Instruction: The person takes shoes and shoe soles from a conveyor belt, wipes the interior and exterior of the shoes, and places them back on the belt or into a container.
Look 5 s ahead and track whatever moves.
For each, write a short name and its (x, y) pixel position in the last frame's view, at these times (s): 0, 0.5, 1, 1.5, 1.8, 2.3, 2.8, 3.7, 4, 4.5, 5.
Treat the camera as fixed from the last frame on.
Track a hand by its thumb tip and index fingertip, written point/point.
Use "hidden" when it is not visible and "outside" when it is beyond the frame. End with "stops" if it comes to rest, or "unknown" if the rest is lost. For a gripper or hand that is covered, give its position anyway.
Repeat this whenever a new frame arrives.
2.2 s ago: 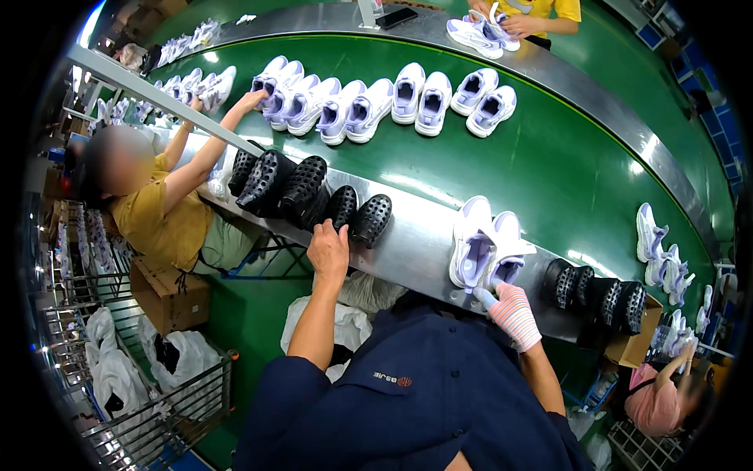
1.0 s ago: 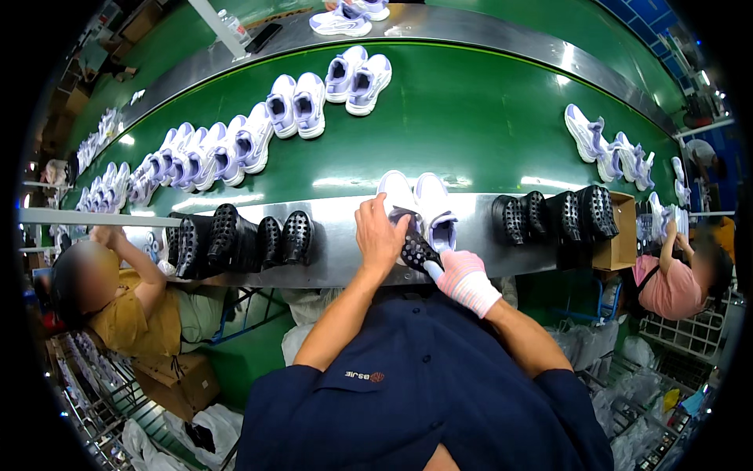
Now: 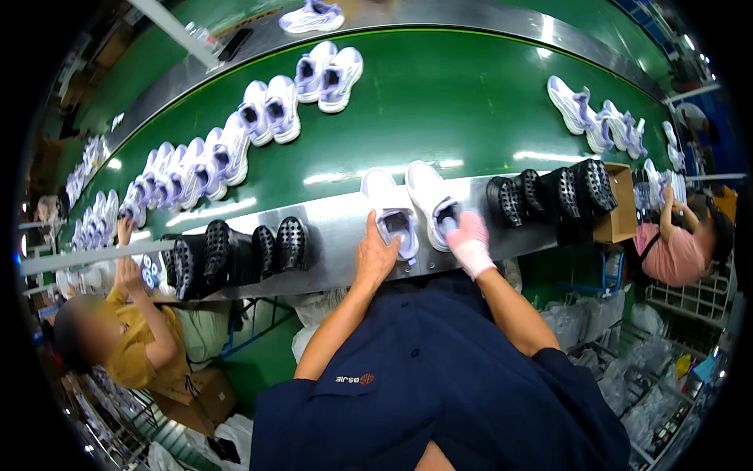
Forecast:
white and lavender sneaker: (389, 214) (380, 206) (422, 96) (349, 56) stops
white and lavender sneaker: (433, 204) (416, 196) (462, 91) (365, 62) stops
black perforated shoe insert stack: hidden hidden hidden hidden hidden hidden (459, 313) (444, 306) (450, 305) (502, 334) (489, 297)
left hand: (400, 239)/(368, 212) (374, 261)/(357, 242) (385, 262)/(382, 250) (431, 268)/(447, 243) (429, 264)/(449, 241) (428, 264)/(459, 243) (415, 256)/(449, 233) (389, 260)/(423, 240) (412, 255)/(446, 234) (432, 278)/(452, 250) (367, 300)/(357, 288)
right hand: (448, 220)/(457, 208) (407, 249)/(410, 241) (442, 114)/(446, 113) (462, 334)/(461, 336) (434, 365)/(432, 370) (461, 332)/(465, 333) (461, 313)/(468, 316) (450, 301)/(453, 304) (454, 300)/(457, 301) (517, 329)/(506, 323) (511, 267)/(485, 255)

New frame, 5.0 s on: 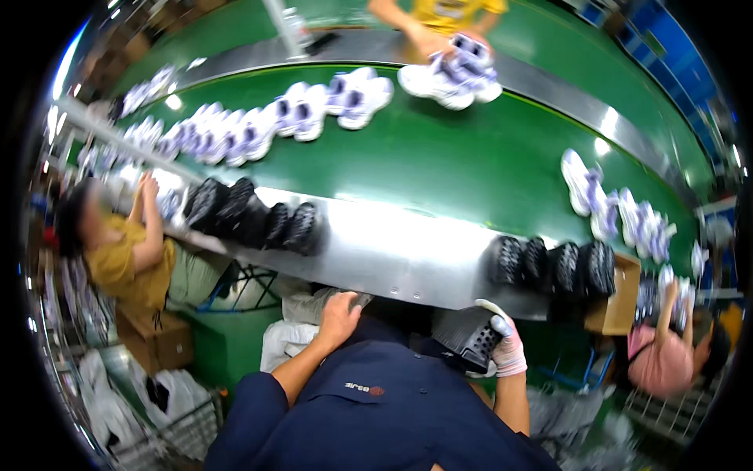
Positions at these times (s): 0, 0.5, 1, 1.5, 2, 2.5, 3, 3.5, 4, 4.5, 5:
black perforated shoe insert stack: (468, 337) (295, 217) (277, 223) (280, 235) (271, 226) (278, 221) stops
white and lavender sneaker: (579, 183) (579, 183) (579, 183) (579, 183) (579, 183) (579, 183) (560, 179) (565, 193) (560, 178) (416, 223) (384, 208)
white and lavender sneaker: (602, 212) (602, 212) (602, 212) (602, 212) (602, 212) (602, 212) (590, 203) (589, 197) (582, 189) (452, 222) (424, 242)
left hand: (358, 308)/(353, 294) (299, 256)/(270, 244) (301, 254)/(276, 245) (303, 257)/(278, 248) (291, 257)/(265, 243) (315, 289)/(313, 286) (334, 288)/(333, 284) (362, 285)/(361, 279) (340, 290)/(334, 280) (400, 242)/(393, 220) (419, 245)/(420, 223)
right hand: (497, 317)/(478, 303) (317, 180)/(317, 181) (273, 192)/(282, 198) (283, 211)/(297, 205) (271, 208)/(284, 193) (485, 203)/(495, 207) (570, 204)/(572, 204) (589, 205)/(590, 210) (568, 194)/(573, 191) (432, 251)/(442, 251) (527, 290)/(545, 289)

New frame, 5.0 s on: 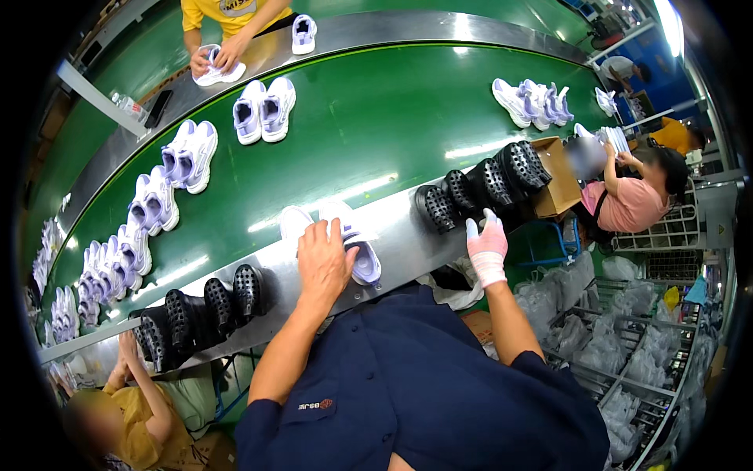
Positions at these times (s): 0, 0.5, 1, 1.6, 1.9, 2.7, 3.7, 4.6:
white and lavender sneaker: (299, 235) (307, 237) (307, 237) (307, 237) (307, 237) (310, 242) (311, 253) (326, 228)
white and lavender sneaker: (353, 244) (355, 240) (359, 238) (368, 240) (381, 233) (382, 235) (362, 230) (362, 230)
black perforated shoe insert: (460, 191) (460, 192) (460, 189) (389, 258) hidden hidden hidden hidden
black perforated shoe insert: hidden hidden hidden hidden hidden (252, 285) (245, 268) (365, 268)
left hand: (350, 246)/(339, 227) (343, 239)/(341, 231) (345, 238)/(345, 228) (361, 235)/(365, 225) (384, 234)/(388, 230) (362, 281)/(343, 266) (267, 304)/(244, 306) (339, 245)/(327, 240)
right hand: (468, 222)/(484, 211) (461, 213)/(474, 214) (461, 210)/(476, 213) (403, 273)/(419, 270) (396, 256)/(404, 251) (398, 243)/(402, 239) (343, 271)/(344, 254) (371, 279)/(391, 273)

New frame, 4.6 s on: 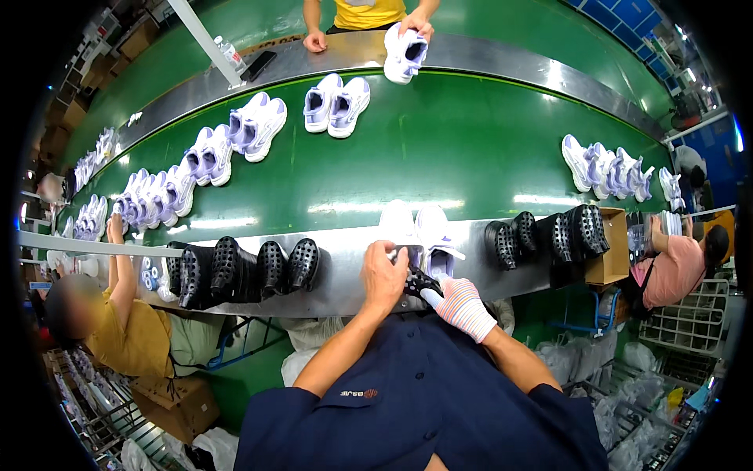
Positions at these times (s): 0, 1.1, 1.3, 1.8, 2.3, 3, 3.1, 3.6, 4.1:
white and lavender sneaker: (398, 233) (384, 250) (383, 246) (381, 247) (389, 239) (417, 139) stops
white and lavender sneaker: (435, 241) (435, 241) (435, 241) (440, 251) (424, 250) (446, 144) stops
white and lavender sneaker: (576, 162) (576, 162) (576, 162) (576, 162) (576, 162) (576, 162) (576, 162) (558, 167) (551, 164)
white and lavender sneaker: (600, 170) (600, 170) (600, 170) (600, 170) (600, 170) (600, 170) (600, 170) (577, 174) (569, 158)
left hand: (403, 253)/(392, 245) (391, 270)/(369, 240) (383, 266)/(369, 236) (405, 303)/(406, 278) (417, 290)/(417, 276) (422, 222)/(423, 207) (404, 238)/(402, 228) (335, 322)/(331, 321) (362, 290)/(356, 289)
right hand: (423, 294)/(442, 295) (408, 268)/(416, 262) (400, 262)/(413, 259) (458, 265)/(464, 259) (450, 288)/(453, 279) (553, 196)/(554, 195) (574, 186)/(574, 188) (590, 185)/(592, 188) (574, 178)/(573, 177)

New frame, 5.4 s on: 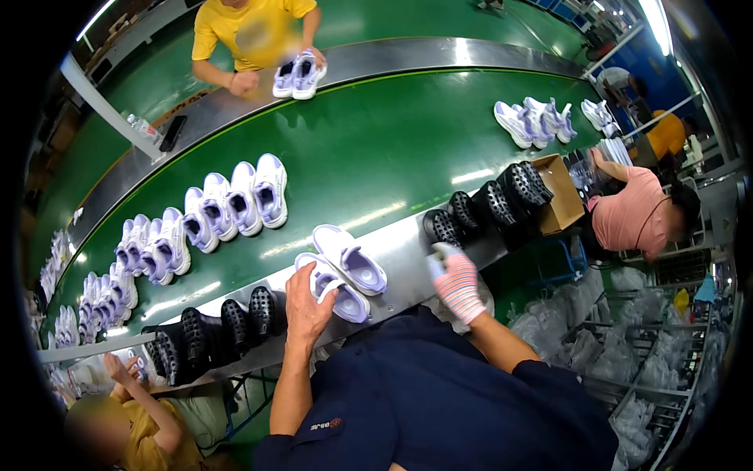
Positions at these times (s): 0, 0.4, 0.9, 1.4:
white and lavender sneaker: (333, 288) (321, 276) stops
black perforated shoe insert: (465, 211) (462, 212) (471, 211) (399, 281)
left hand: (334, 291)/(316, 264) (366, 273)/(367, 263) (380, 271)/(381, 258) (397, 250)/(389, 238)
right hand: (432, 261)/(439, 252) (465, 231)/(475, 222) (479, 236)/(488, 226) (404, 296)/(425, 291)

